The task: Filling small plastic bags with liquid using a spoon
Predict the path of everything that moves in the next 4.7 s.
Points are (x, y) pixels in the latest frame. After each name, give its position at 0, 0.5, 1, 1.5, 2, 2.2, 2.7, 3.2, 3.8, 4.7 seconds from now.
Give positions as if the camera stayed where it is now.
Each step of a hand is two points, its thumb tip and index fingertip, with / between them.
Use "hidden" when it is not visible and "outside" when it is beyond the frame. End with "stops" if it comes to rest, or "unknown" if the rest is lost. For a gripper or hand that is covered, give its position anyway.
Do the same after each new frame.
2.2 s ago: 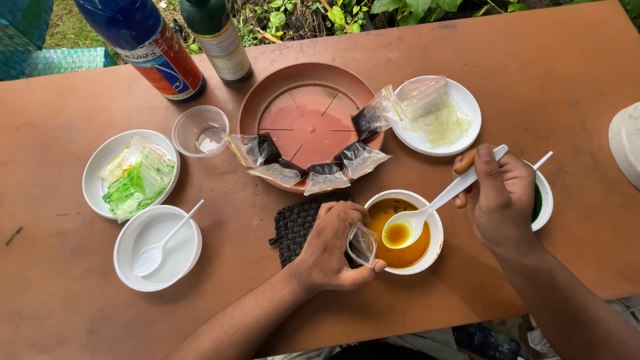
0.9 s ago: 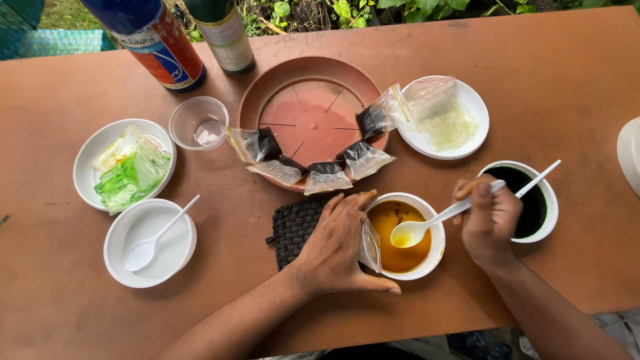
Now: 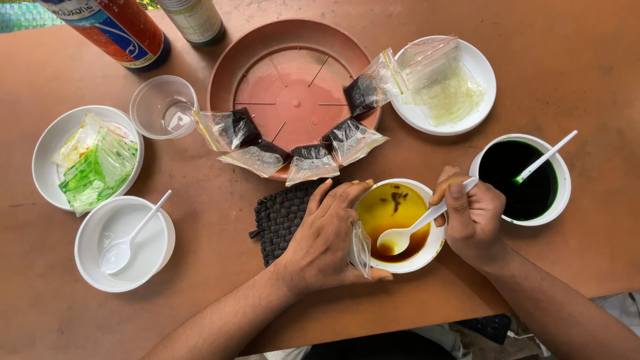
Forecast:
white plastic spoon with yellow stain: (427, 217) (428, 209) (437, 187) (399, 259) (435, 188) (425, 196) (417, 210) (418, 210) (443, 187) (415, 205)
small clear zip bag: (360, 249) (355, 242) (347, 233) (346, 235) (354, 236) (360, 234) (359, 243) (358, 239) (353, 234) (351, 234)
left hand: (392, 275)/(358, 226) (391, 285)/(354, 224) (371, 276)/(345, 210) (376, 280)/(344, 209) (389, 286)/(351, 207) (392, 280)/(356, 215) (391, 274)/(355, 221) (392, 275)/(356, 220) (379, 264)/(354, 214) (378, 264)/(351, 204)
right hand: (458, 181)/(433, 207) (464, 162)/(443, 189) (495, 130)/(464, 159) (425, 270)/(410, 246) (484, 142)/(454, 165) (462, 150)/(435, 179) (442, 176)/(418, 201) (444, 161)/(425, 193) (491, 129)/(464, 158) (457, 176)/(427, 187)

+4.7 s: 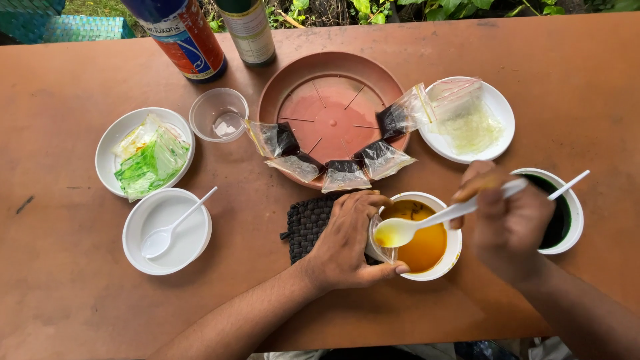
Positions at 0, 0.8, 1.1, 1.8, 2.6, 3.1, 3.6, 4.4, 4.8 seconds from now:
white plastic spoon with yellow stain: (447, 214) (443, 225) (450, 219) (439, 233) (441, 225) (465, 216) (450, 249) (458, 213) (460, 217)
left hand: (405, 269)/(383, 213) (409, 296)/(390, 198) (410, 292)/(387, 205) (411, 291)/(389, 204) (412, 282)/(390, 207) (406, 272)/(378, 222) (408, 270)/(379, 224) (413, 282)/(385, 219) (414, 279)/(380, 229)
right hand: (488, 190)/(458, 201) (469, 193)/(448, 211) (483, 190)/(460, 205) (455, 199)/(441, 218) (466, 181)/(449, 204) (511, 175)/(487, 193) (490, 256)/(470, 242) (482, 184)/(463, 200) (479, 193)/(462, 207)

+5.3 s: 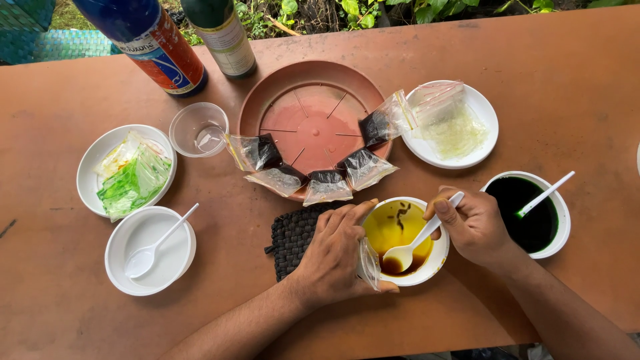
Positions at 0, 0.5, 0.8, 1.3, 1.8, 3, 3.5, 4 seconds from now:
white plastic spoon with yellow stain: (424, 233) (425, 224) (444, 214) (434, 211) (404, 254) (443, 229) (433, 234) (431, 234)
right hand: (436, 204)/(427, 217) (443, 182)/(432, 204) (479, 167)/(459, 189) (472, 161)/(451, 187) (416, 248)/(404, 244) (468, 198)/(448, 218) (453, 202)/(434, 221) (452, 201)/(434, 221)

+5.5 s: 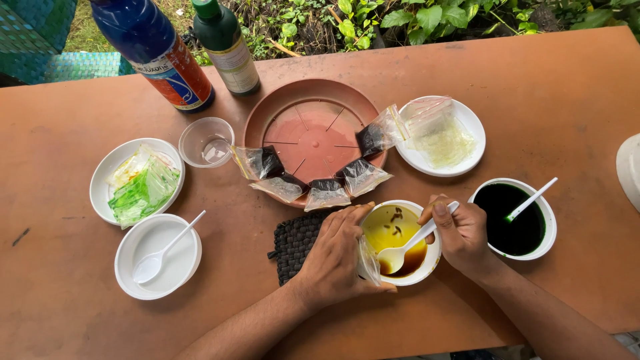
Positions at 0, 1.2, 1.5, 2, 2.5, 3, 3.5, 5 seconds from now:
white plastic spoon with yellow stain: (419, 236) (418, 253) (424, 234) (423, 235) (413, 236) (419, 246) (415, 240) (423, 222)
small clear zip bag: (368, 260) (361, 257) (358, 252) (349, 262) (353, 265) (361, 257) (349, 262) (356, 260)
left hand: (396, 291)/(368, 224) (386, 293)/(356, 234) (384, 285)/(354, 231) (375, 303)/(350, 238) (376, 304)/(354, 240) (358, 242)/(358, 239) (358, 256)/(355, 247) (379, 286)/(351, 232)
right hand: (436, 204)/(420, 224) (463, 231)/(428, 242) (464, 210)/(438, 214) (427, 212)/(433, 226) (419, 218)/(427, 211) (435, 229)/(438, 218) (430, 221)/(434, 209) (457, 196)/(439, 198)

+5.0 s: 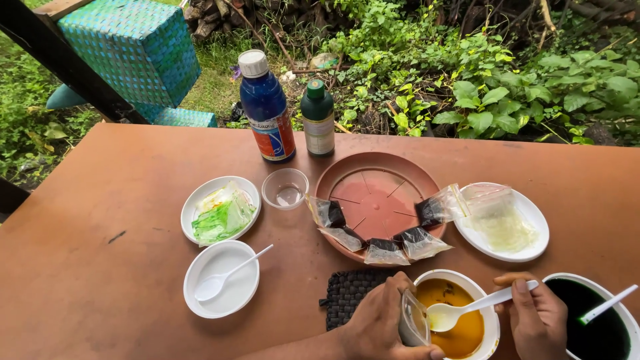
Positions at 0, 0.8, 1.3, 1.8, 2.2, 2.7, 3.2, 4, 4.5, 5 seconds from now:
white plastic spoon with yellow stain: (480, 303) (476, 315) (491, 299) (498, 295) (498, 297) (498, 297) (506, 305) (475, 306) (503, 300) (501, 307)
left hand: (438, 352)/(410, 291) (439, 348)/(412, 298) (438, 345)/(407, 296) (439, 342)/(405, 294) (441, 338)/(409, 291) outside/(419, 269) (453, 357)/(417, 298) outside/(420, 273) (441, 347)/(413, 290) (442, 353)/(414, 292)
right hand: (520, 281)/(498, 280) (508, 287)/(489, 300) (533, 271)/(518, 277) (558, 280)/(536, 281) (562, 288)/(537, 289) (535, 273)/(510, 287) (542, 279)/(516, 294) (499, 270)/(482, 286) (549, 263)/(529, 276) (561, 289)/(536, 295)

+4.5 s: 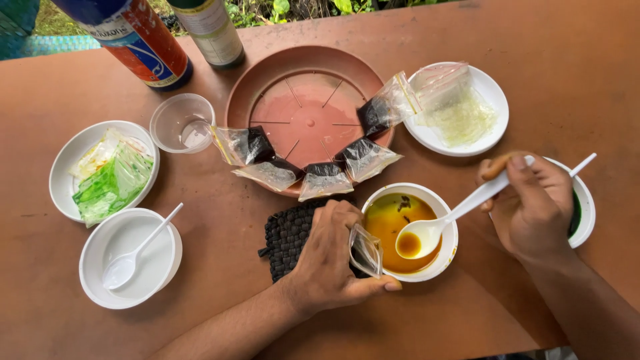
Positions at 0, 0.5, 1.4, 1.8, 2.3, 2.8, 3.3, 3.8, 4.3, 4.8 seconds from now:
white plastic spoon with yellow stain: (461, 209) (460, 225) (471, 212) (453, 215) (477, 226) (448, 229) (437, 222) (465, 213) (450, 256) (477, 227)
small clear zip bag: (365, 251) (367, 251) (365, 245) (377, 247) (376, 265) (375, 266) (373, 253) (374, 252) (375, 257) (371, 252)
white bowl of orange liquid: (408, 232) (408, 232) (408, 232) (408, 232) (416, 238) (420, 238) (410, 229) stops
left hand: (395, 286)/(360, 225) (398, 290)/(362, 226) (403, 273)/(355, 213) (412, 290)/(366, 199) (411, 291)/(368, 235) (412, 290)/(369, 233) (408, 288)/(365, 220) (404, 294)/(367, 228) (404, 297)/(362, 232) (409, 294)/(361, 225)
right hand: (514, 158)/(489, 177) (530, 193)/(499, 203) (557, 174)/(510, 195) (504, 168)/(472, 194) (535, 191)/(495, 216) (480, 181)/(453, 212) (481, 163)/(457, 191) (542, 157)/(506, 186) (514, 253)/(479, 243) (561, 211)/(520, 213)

